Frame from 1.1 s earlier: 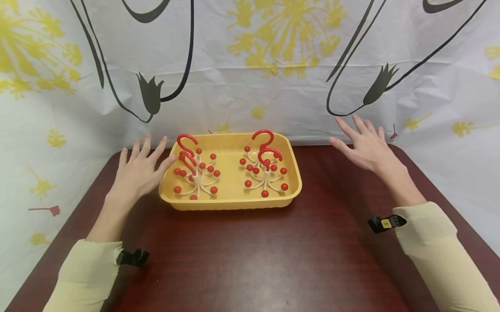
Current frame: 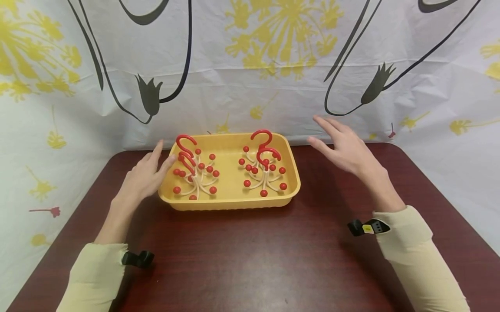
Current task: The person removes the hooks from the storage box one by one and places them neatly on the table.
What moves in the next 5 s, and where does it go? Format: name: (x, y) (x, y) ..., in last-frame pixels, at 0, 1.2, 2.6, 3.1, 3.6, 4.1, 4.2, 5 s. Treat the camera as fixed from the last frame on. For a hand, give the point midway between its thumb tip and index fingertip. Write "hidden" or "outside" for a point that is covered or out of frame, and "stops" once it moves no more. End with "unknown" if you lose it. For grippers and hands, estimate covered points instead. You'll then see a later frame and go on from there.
yellow plastic storage box: (230, 172) (230, 172) (230, 172) (230, 172) (235, 171) (238, 171) stops
red and cream multi-prong hook: (266, 172) (266, 172) (266, 166) (271, 160) (286, 152) (306, 147) (308, 146) (324, 144)
left hand: (173, 149) (172, 156) (173, 159) (173, 159) (177, 159) (179, 159) stops
right hand: (316, 128) (274, 148) (280, 143) (287, 138) (307, 128) (328, 122) (330, 121) (345, 120)

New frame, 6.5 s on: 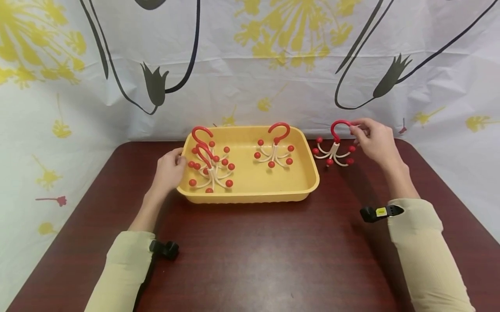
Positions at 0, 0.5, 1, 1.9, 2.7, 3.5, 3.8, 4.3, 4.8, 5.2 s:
red and cream multi-prong hook: (275, 148) (275, 148) (275, 148) (275, 148) (273, 149) (273, 144) (279, 139) (295, 140) (316, 136) (338, 131)
right hand: (356, 125) (353, 118) (336, 117) (301, 121) (288, 129) (289, 125) (299, 117) (317, 112) (343, 105) (373, 98)

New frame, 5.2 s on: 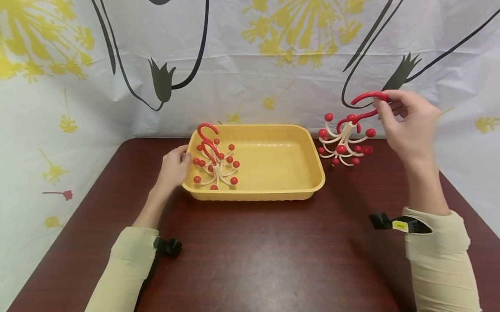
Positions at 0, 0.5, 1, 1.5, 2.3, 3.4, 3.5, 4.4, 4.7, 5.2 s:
red and cream multi-prong hook: (349, 127) (380, 122) (396, 124) (401, 135) (391, 146) (384, 151) stops
right hand: (383, 97) (422, 89) (441, 92) (439, 108) (424, 123) (413, 129) (413, 129) (419, 122) (416, 114) (394, 110)

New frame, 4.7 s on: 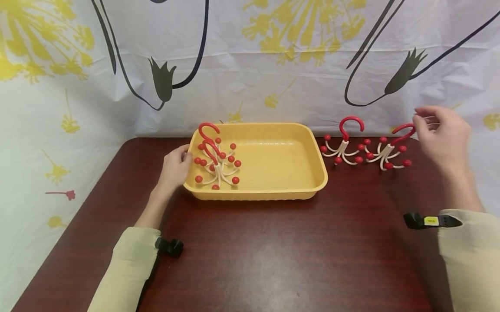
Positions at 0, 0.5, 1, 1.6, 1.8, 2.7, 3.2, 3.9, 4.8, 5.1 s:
right hand: (422, 112) (399, 108) (366, 111) (322, 120) (309, 123) (263, 135) (237, 146) (216, 149) (218, 149) (220, 144)

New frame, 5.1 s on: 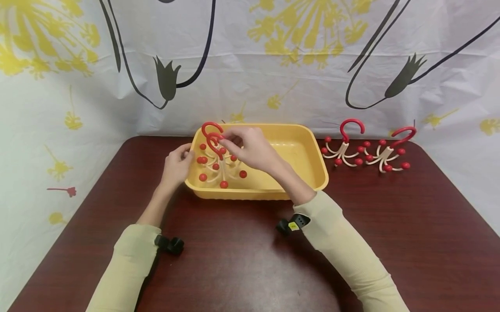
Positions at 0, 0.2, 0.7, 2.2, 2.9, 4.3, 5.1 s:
red and cream multi-prong hook: (222, 160) (223, 157) (236, 150) (305, 142) (343, 144) (401, 163) (408, 182)
right hand: (224, 143) (225, 140) (243, 129) (327, 119) (369, 124) (434, 143) (439, 163)

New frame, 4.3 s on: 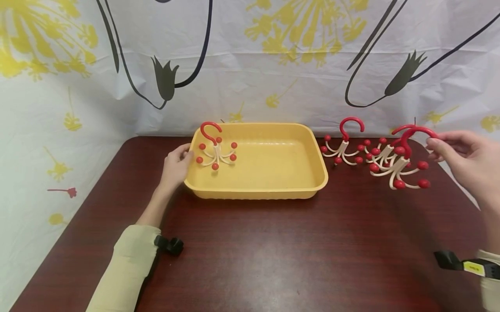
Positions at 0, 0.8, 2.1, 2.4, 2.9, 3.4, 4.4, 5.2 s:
red and cream multi-prong hook: (401, 161) (409, 181) stops
right hand: (434, 141) (440, 162) (452, 149) (451, 142) (419, 136) (373, 137) (301, 126) (256, 129)

